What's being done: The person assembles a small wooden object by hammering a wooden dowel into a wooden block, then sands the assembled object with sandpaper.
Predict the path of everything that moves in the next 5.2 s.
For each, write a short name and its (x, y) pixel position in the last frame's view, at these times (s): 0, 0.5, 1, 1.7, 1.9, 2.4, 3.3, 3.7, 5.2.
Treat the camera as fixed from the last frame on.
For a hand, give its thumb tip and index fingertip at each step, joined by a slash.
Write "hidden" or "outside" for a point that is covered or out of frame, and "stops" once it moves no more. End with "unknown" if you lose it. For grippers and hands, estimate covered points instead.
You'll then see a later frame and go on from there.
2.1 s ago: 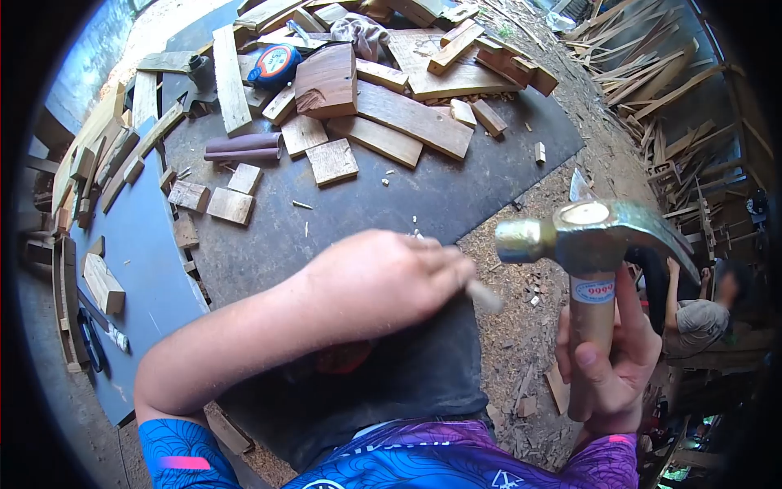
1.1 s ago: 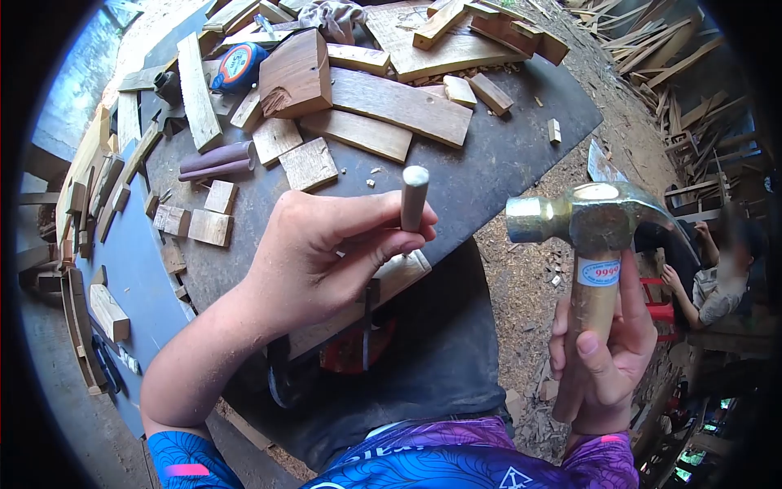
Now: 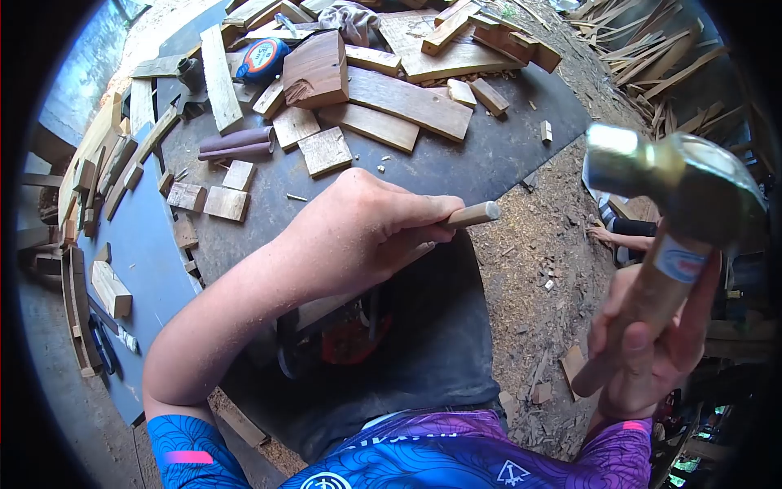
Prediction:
claw hammer with wooden handle: (678, 260) (581, 290) (597, 271) (569, 235) (563, 230) (590, 230) (606, 208) (604, 216) (621, 174)
small chisel with round wooden handle: (459, 219) (469, 251) (402, 158) (412, 191) (421, 193) (440, 195) (450, 197) (422, 183) (442, 191)
left hand: (427, 243)/(461, 219) (431, 258)/(461, 238) (406, 185)/(422, 164) (393, 206)/(433, 183) (402, 208)/(444, 184) (413, 231)/(456, 190) (410, 231)/(454, 203) (398, 208)/(432, 181) (416, 215)/(444, 201)
right hand: (618, 322)/(657, 202) (556, 346)/(601, 254) (579, 321)/(611, 247) (554, 282)/(584, 215) (552, 274)/(580, 208) (585, 286)/(618, 181) (608, 275)/(629, 170) (598, 273)/(617, 180) (633, 224)/(638, 144)

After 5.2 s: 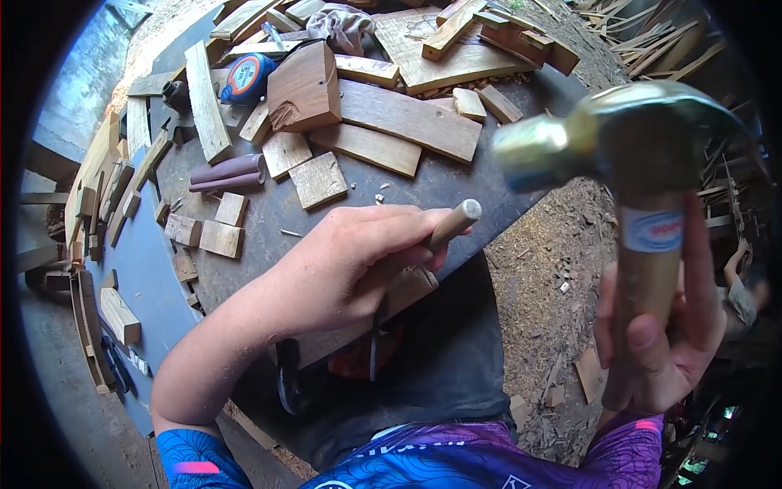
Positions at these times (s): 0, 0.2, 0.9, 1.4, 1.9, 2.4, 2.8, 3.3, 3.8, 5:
claw hammer with wooden handle: (651, 230) (607, 247) (578, 240) (588, 225) (580, 224) (594, 263) (654, 244) (633, 246) (629, 246) (637, 286)
small chisel with round wooden handle: (445, 231) (447, 235) (414, 230) (401, 215) (417, 239) (429, 253) (437, 245) stops
left hand: (416, 257)/(446, 242) (411, 262)/(442, 248) (408, 250)/(424, 236) (403, 242)/(411, 212) (412, 262)/(418, 239) (429, 274)/(433, 255) (426, 271)/(433, 260) (430, 273)/(434, 259) (431, 273)/(441, 257) (432, 267)/(456, 251)
right hand: (656, 312)/(671, 182) (616, 329)/(646, 195) (577, 305)/(592, 207) (583, 285)/(594, 204) (577, 287)/(588, 202) (635, 351)/(655, 139) (608, 383)/(637, 183) (625, 356)/(654, 188) (654, 352)/(703, 193) (628, 354)/(642, 256)

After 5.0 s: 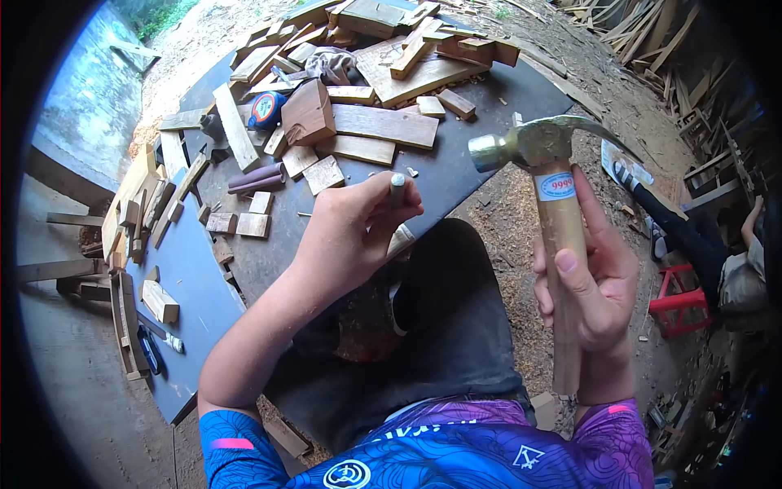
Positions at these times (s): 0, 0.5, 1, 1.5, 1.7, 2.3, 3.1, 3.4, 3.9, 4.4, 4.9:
claw hammer with wooden handle: (556, 193) (579, 225) (522, 159) (441, 109) (447, 105) (446, 112) (446, 113) (452, 114) stops
small chisel with round wooden handle: (396, 197) (396, 209) hidden hidden hidden (358, 192) (387, 222) (396, 231) (409, 253) (414, 265) (401, 254)
left hand: (399, 217)/(413, 201) (404, 219)/(412, 210) (426, 159)/(405, 222) (411, 151)/(371, 208) (398, 142)/(365, 201) (362, 132)/(350, 191) (463, 240)/(429, 261) (470, 264)/(434, 270) (478, 281)/(430, 282) (462, 318)/(418, 311) (457, 291)/(434, 283)
right hand: (562, 250)/(563, 174) (585, 269)/(586, 209) (528, 208)/(519, 143) (446, 137)/(443, 98) (449, 134)/(448, 97) (450, 141)/(449, 102) (446, 143)/(448, 105) (444, 144)/(455, 108) (449, 143)/(462, 107) stops

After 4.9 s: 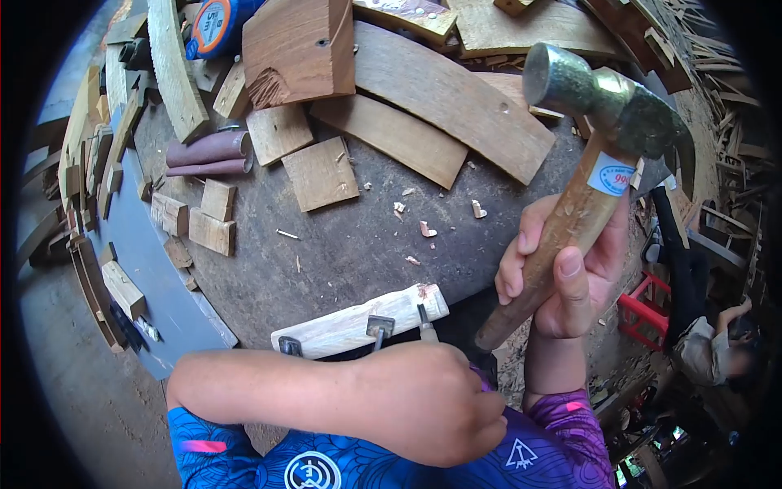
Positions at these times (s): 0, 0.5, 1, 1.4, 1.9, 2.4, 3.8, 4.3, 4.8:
claw hammer with wooden handle: (607, 177) (615, 179) (621, 148) (634, 214) (631, 362) (606, 381) (591, 417) (622, 379) (640, 370)
small chisel with round wooden handle: (428, 333) (442, 332) (565, 293) (438, 275) (489, 315) (514, 308) (471, 304) (404, 289) (408, 362)
left hand: (480, 428)/(461, 420) (491, 425)/(479, 412) (562, 335)/(530, 310) (437, 317)/(430, 303) (437, 323)/(445, 315) (440, 327)/(444, 316) (429, 326)/(453, 311) (416, 316)/(435, 296) (431, 347)/(436, 354)
right hand: (572, 252)/(607, 147) (578, 250)/(610, 155) (591, 222)/(624, 142) (619, 304)/(644, 189) (573, 442)/(670, 311) (559, 443)/(640, 344) (549, 461)/(635, 397) (575, 449)/(644, 338) (593, 435)/(659, 333)

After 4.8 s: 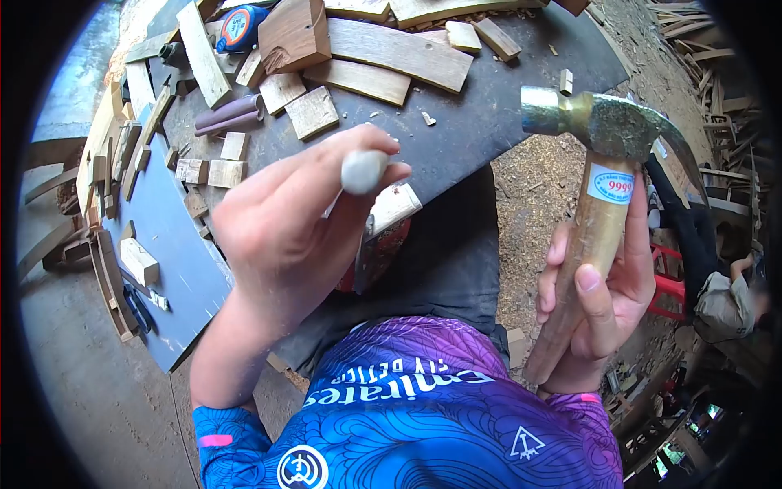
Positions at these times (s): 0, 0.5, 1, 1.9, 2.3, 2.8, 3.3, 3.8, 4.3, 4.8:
claw hammer with wooden handle: (608, 188) (572, 171) (566, 169) (537, 219) (614, 241) (534, 224) (572, 148) (557, 138) (516, 90) (504, 65)
small chisel with round wooden handle: (364, 175) (371, 159) (378, 167) (401, 168) (418, 177) (412, 182) (404, 212) (409, 249) (405, 242) (345, 206)
left hand: (385, 171)/(380, 150) (394, 186)/(387, 165) (391, 189)/(389, 174) (399, 198)/(395, 181) (402, 203)/(401, 184) (406, 206)/(403, 187) (401, 217)/(420, 198) (409, 256)/(419, 230) (422, 295)/(423, 275) (383, 214)/(382, 192)
right hand: (591, 264)/(619, 165) (559, 244)/(583, 151) (554, 242)/(574, 148) (552, 352)/(608, 178) (562, 361)/(633, 197) (537, 317)/(553, 188) (571, 231)/(583, 132) (559, 191)/(566, 123) (509, 146)/(537, 66) (506, 113)/(517, 52)

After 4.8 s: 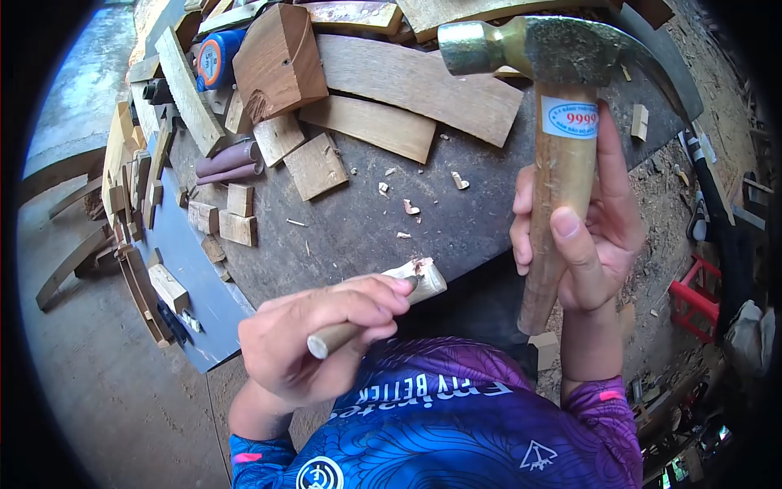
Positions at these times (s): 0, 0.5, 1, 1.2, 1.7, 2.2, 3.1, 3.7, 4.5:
claw hammer with wooden handle: (568, 122) (554, 110) (555, 106) (553, 105) (620, 316) (527, 409) (600, 432) (656, 336) (603, 474)
small chisel with round wooden handle: (348, 328) (410, 252) (342, 270) (366, 262) (420, 298) (411, 291) (434, 358) (359, 294) (408, 314)
left hand: (394, 327)/(388, 316) (415, 351)/(410, 338) (367, 282)/(354, 256) (388, 275)/(379, 251) (417, 314)/(426, 302) (402, 309)/(424, 293) (416, 356)/(441, 349) (373, 301)/(376, 293) (408, 331)/(427, 311)
right hand: (561, 213)/(587, 92) (543, 204)/(571, 90) (549, 193)/(577, 83) (548, 193)/(573, 84) (581, 435)/(635, 235) (514, 472)/(572, 400) outside/(680, 371) (607, 440)/(681, 286) outside/(643, 421)

